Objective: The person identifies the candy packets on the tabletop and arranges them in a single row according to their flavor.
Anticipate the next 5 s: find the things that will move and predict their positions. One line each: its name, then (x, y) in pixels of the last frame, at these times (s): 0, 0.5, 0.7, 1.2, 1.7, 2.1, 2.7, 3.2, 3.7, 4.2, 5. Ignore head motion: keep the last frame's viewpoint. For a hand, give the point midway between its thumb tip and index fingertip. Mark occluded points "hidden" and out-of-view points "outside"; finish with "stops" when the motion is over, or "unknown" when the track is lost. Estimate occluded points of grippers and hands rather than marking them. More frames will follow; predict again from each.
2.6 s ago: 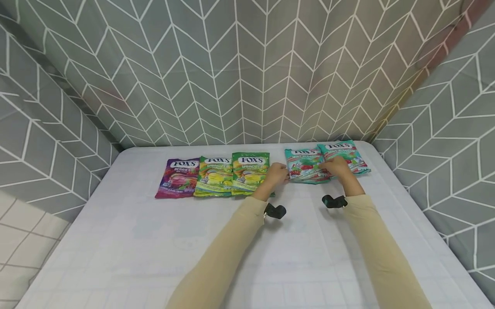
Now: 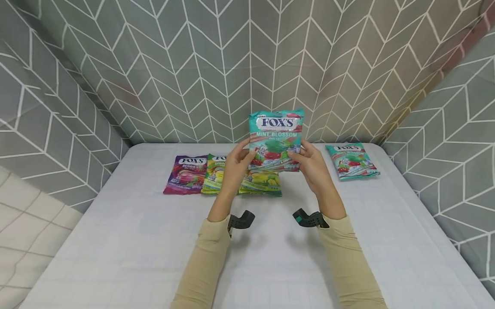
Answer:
teal Fox's Mint Blossom candy packet: (275, 142) (270, 146) (270, 146) (277, 142) (282, 146) (291, 157) (295, 165) (293, 168) (293, 168) (291, 178) (291, 178)
left hand: (250, 144) (250, 144) (251, 145) (252, 145) (260, 150) (273, 161) (278, 175) (275, 180) (274, 180) (278, 173) (319, 173)
right hand: (289, 142) (290, 143) (290, 142) (291, 142) (298, 147) (309, 158) (311, 168) (310, 174) (310, 174) (343, 161) (364, 174)

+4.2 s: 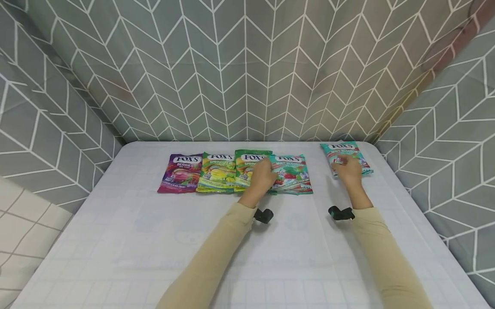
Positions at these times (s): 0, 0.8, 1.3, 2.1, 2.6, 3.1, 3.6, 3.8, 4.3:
teal Fox's Mint Blossom candy packet: (346, 159) (345, 162) (342, 169) (335, 164) (311, 152) (287, 151) (276, 151) (271, 150) (271, 148)
left hand: (274, 172) (314, 172) (319, 174) (322, 174) (296, 160) (271, 158) (259, 158) (255, 157) (255, 155)
right hand: (337, 160) (358, 172) (353, 179) (347, 169) (320, 159) (293, 159) (282, 160) (278, 159) (279, 153)

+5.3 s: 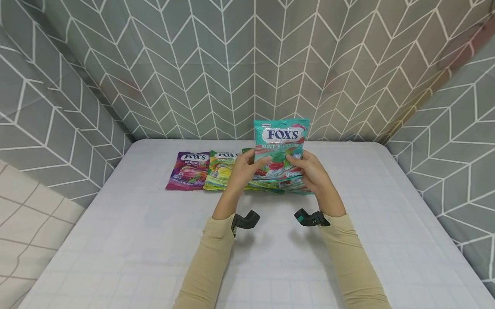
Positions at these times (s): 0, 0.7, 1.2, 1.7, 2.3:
teal Fox's Mint Blossom candy packet: (279, 150) (279, 152) (298, 158) (326, 165) hidden
left hand: (268, 154) (268, 155) (281, 163) (308, 172) unknown
right hand: (285, 152) (286, 152) (310, 154) (339, 161) unknown

